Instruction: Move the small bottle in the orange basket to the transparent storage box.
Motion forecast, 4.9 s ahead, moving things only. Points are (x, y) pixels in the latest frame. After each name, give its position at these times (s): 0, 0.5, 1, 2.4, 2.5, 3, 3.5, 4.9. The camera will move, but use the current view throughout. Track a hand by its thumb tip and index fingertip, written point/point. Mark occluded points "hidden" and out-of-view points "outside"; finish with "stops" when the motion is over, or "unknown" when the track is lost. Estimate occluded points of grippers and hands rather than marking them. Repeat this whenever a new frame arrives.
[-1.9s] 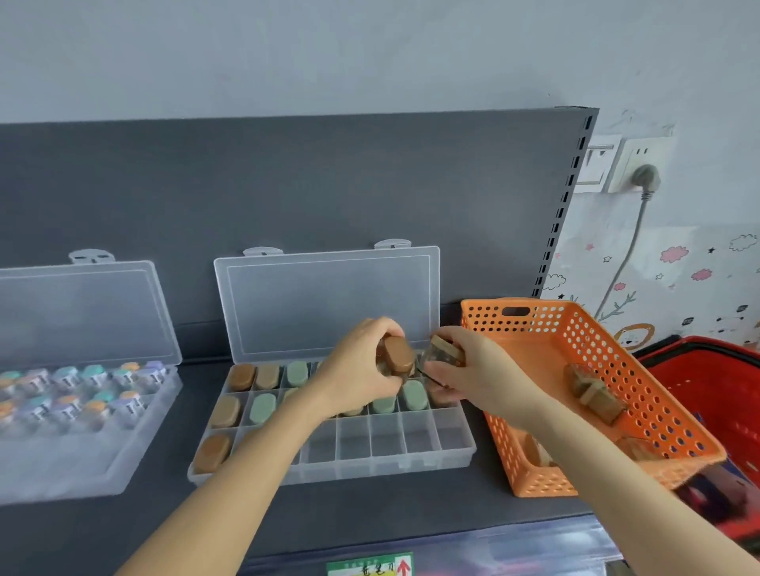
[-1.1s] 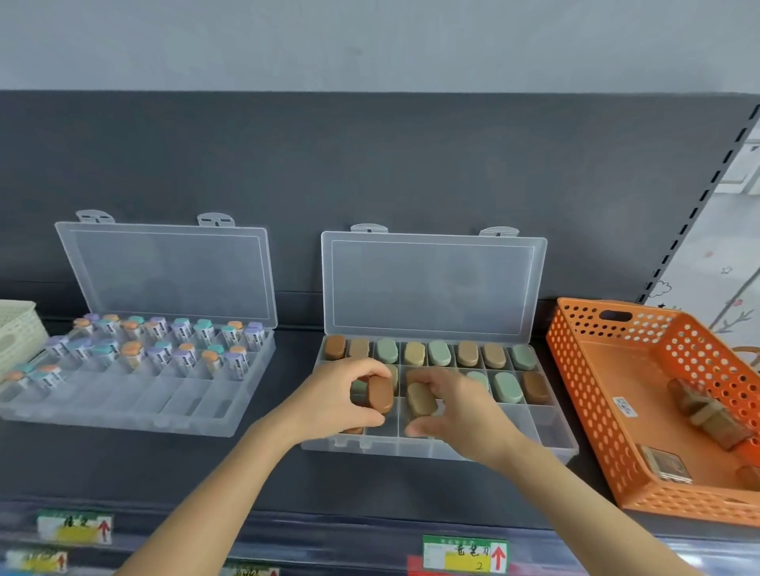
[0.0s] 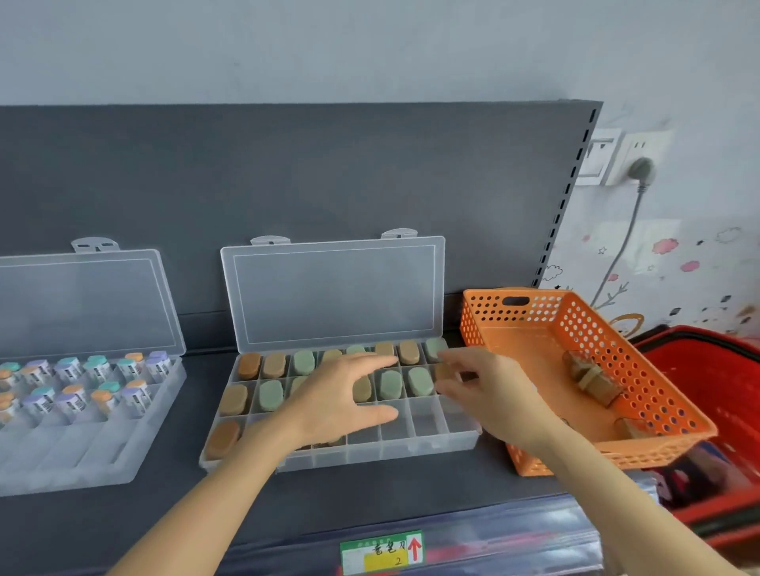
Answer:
small bottle with tan cap: (552, 430) (552, 430) (568, 429) (422, 349) (395, 362) (360, 401) (360, 416) (365, 424)
small bottle with khaki cap: (598, 386) (598, 386) (607, 386) (473, 329) (448, 344) (402, 397) (400, 411) (399, 418)
left hand: (400, 406)/(403, 347) (555, 401)/(555, 361) (561, 449)/(549, 417) (441, 365)/(439, 327) (417, 377)/(415, 337) (378, 423)/(374, 381) (376, 439)/(371, 397) (483, 381)/(477, 331)
right hand: (435, 377)/(432, 354) (585, 365)/(577, 341) (613, 361)/(599, 342) (482, 326)/(468, 309) (461, 332)/(443, 329) (402, 398)/(395, 361) (383, 430)/(397, 386) (517, 354)/(514, 325)

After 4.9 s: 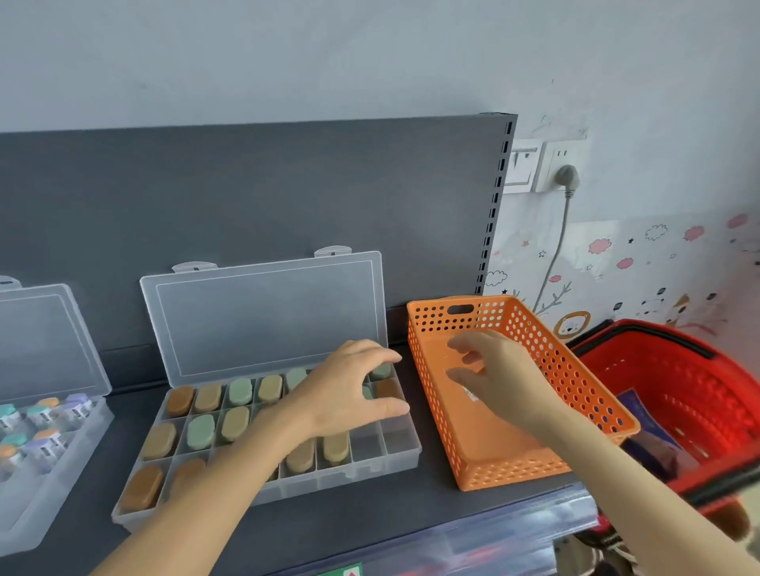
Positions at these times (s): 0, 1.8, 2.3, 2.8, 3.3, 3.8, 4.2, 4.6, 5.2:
orange perforated basket: (508, 390) (508, 390) (508, 390) (508, 390) (508, 390) (508, 390) (508, 390) (507, 391) (512, 354)
small bottle with tan cap: hidden (483, 351) (482, 327) (387, 350) (366, 425) (364, 435) (369, 449) hidden hidden
small bottle with beige cap: hidden (537, 424) (515, 406) (444, 346) (403, 425) (400, 432) (403, 439) (403, 439) hidden
left hand: (412, 399)/(409, 347) (489, 365)/(478, 344) (494, 341)/(489, 311) (403, 368)/(398, 329) (383, 447)/(384, 399) (382, 457)/(376, 406) (404, 406)/(407, 378) (463, 366)/(445, 349) (428, 352)/(419, 311)
right hand: (449, 367)/(446, 338) (522, 405)/(513, 391) (518, 419)/(502, 396) (440, 348)/(437, 317) (403, 425)/(402, 418) (403, 439)/(392, 420) (437, 396)/(424, 361) (556, 368)/(563, 340) (593, 331)/(568, 308)

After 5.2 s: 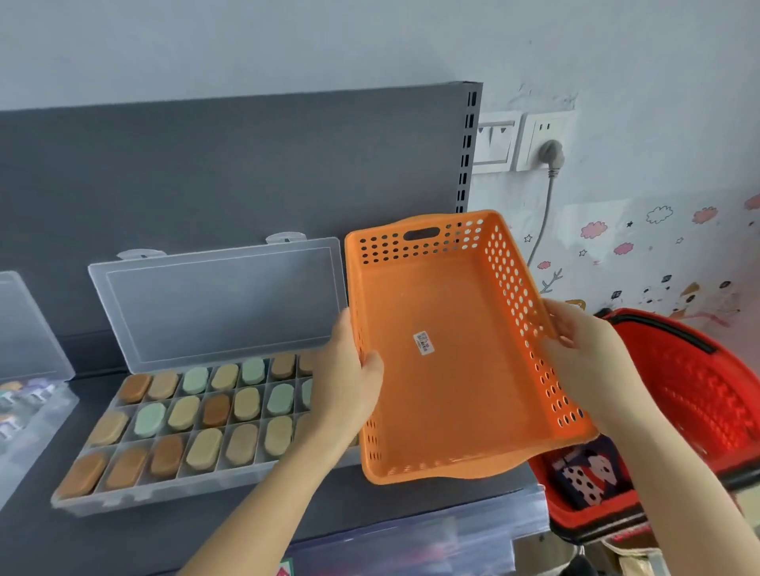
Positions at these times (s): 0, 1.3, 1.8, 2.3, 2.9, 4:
orange perforated basket: (457, 350) outside outside outside outside outside
left hand: (370, 346)/(364, 303) outside outside unknown
right hand: (545, 328)/(522, 302) outside outside outside outside outside

